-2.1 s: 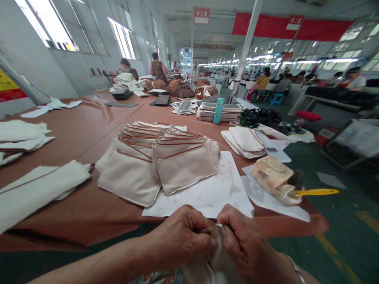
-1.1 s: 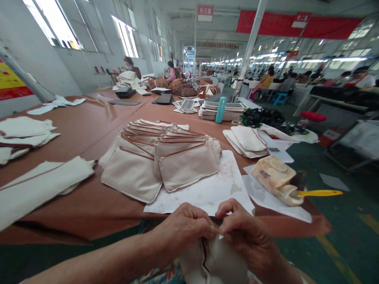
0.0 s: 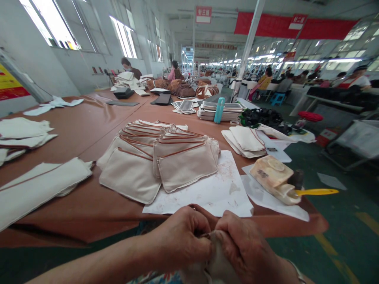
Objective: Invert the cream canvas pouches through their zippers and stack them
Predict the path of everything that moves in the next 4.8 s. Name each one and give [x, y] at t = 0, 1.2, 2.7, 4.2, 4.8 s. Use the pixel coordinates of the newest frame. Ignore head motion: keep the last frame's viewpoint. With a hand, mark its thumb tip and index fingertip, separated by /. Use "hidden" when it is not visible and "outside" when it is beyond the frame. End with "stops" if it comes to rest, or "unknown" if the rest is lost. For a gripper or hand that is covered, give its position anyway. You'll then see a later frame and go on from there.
cream canvas pouch with brown trim: [213, 262] [207, 270] [216, 253] [220, 257] [231, 239]
left hand: [209, 246]/[205, 255] [227, 257]/[217, 267] [217, 203]/[213, 239] [222, 230]/[213, 242] [237, 215]/[238, 221]
right hand: [222, 235]/[219, 244] [238, 268]/[221, 260] [227, 233]/[237, 244] [224, 234]/[231, 246] [245, 261]/[226, 220]

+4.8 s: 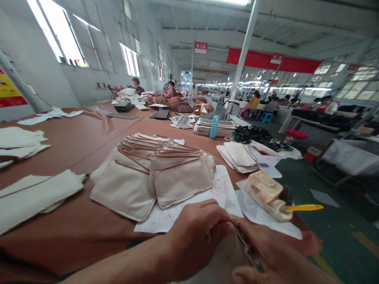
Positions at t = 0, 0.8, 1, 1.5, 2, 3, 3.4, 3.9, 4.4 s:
cream canvas pouch with brown trim: [228, 259] [258, 196] [250, 179] [239, 155] stops
cream canvas pouch with brown trim: [183, 181] [183, 181] [183, 181] [184, 183] [170, 212] outside outside outside [195, 265]
cream canvas pouch with brown trim: hidden hidden hidden hidden [171, 177] [198, 234] [205, 183] [198, 181] [198, 181]
left hand: [230, 224]/[232, 231] [148, 200]/[150, 201] [162, 183]/[163, 176] [190, 163]/[188, 161] [191, 191]/[193, 193] outside/[102, 272] unknown
right hand: [237, 266]/[221, 231] [262, 168]/[261, 162] unknown

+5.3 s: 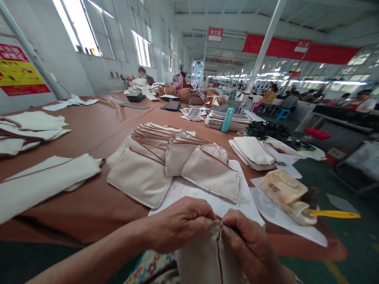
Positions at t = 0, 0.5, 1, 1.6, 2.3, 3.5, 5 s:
cream canvas pouch with brown trim: [208, 254] [213, 255] [218, 259] [224, 266] [236, 273] outside [223, 265]
left hand: [214, 226]/[217, 238] [218, 231]/[217, 235] [226, 231]/[221, 235] [226, 237]/[222, 245] [238, 250]/[228, 255] [202, 236]/[178, 237] [228, 238]/[225, 238]
right hand: [224, 230]/[221, 237] [229, 226]/[227, 237] [225, 225]/[229, 233] [235, 242]/[225, 241] [240, 239]/[252, 259] [267, 267]/[279, 277] [233, 230]/[229, 236]

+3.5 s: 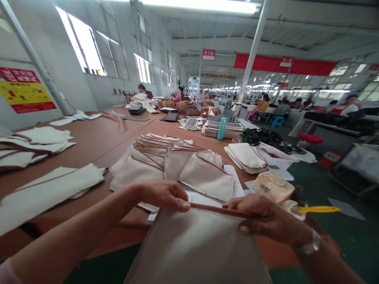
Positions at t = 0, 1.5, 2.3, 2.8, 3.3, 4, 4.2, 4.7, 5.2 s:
cream canvas pouch with brown trim: [198, 246] [211, 244] [212, 241] [214, 243] [216, 245] [216, 250] [219, 251] [219, 251] [219, 255]
left hand: [191, 212]/[174, 218] [215, 222]/[214, 224] [213, 223]/[217, 224] [210, 226]/[220, 227] [213, 234]/[213, 236] [210, 226]/[213, 233] [210, 224]/[206, 236] [206, 221]/[211, 225] [206, 220]/[209, 225]
right hand: [236, 229]/[247, 240] [220, 217]/[218, 224] [224, 223]/[222, 225] [227, 234]/[223, 220] [223, 216]/[227, 228] [214, 222]/[217, 226] [217, 224]/[219, 227] [218, 224]/[213, 230] [219, 231]/[213, 237]

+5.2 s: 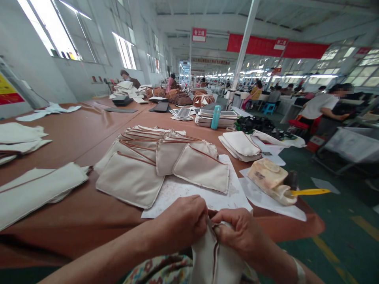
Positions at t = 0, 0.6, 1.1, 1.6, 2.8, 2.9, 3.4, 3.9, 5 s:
cream canvas pouch with brown trim: [216, 256] [218, 256] [218, 255] [216, 264] [223, 264] [224, 263] [219, 255] [224, 259] [240, 116]
left hand: [202, 219]/[204, 223] [208, 218]/[205, 229] [218, 233]/[211, 236] [212, 237]/[218, 245] [220, 230]/[207, 242] [219, 230]/[206, 242] [212, 196]/[211, 236] [226, 222]/[206, 242] [200, 158]/[200, 151]
right hand: [215, 230]/[209, 237] [215, 227]/[216, 237] [217, 225]/[219, 230] [226, 238]/[220, 243] [230, 215]/[227, 239] [227, 222]/[232, 248] [231, 231]/[238, 244] [228, 232]/[237, 244] [259, 122]/[262, 121]

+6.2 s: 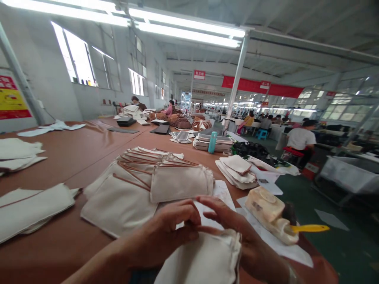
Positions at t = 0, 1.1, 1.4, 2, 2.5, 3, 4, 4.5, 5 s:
cream canvas pouch with brown trim: [201, 259] outside outside outside outside outside outside outside outside
left hand: [197, 229]/[196, 232] [153, 267]/[173, 248] outside outside [202, 279]/[196, 279] [204, 273]/[196, 282] outside outside outside
right hand: [217, 244]/[206, 208] [210, 273]/[208, 280] [207, 276]/[202, 281] [209, 263]/[208, 273] [200, 273]/[206, 272] [202, 264]/[207, 278] outside [215, 280]/outside outside

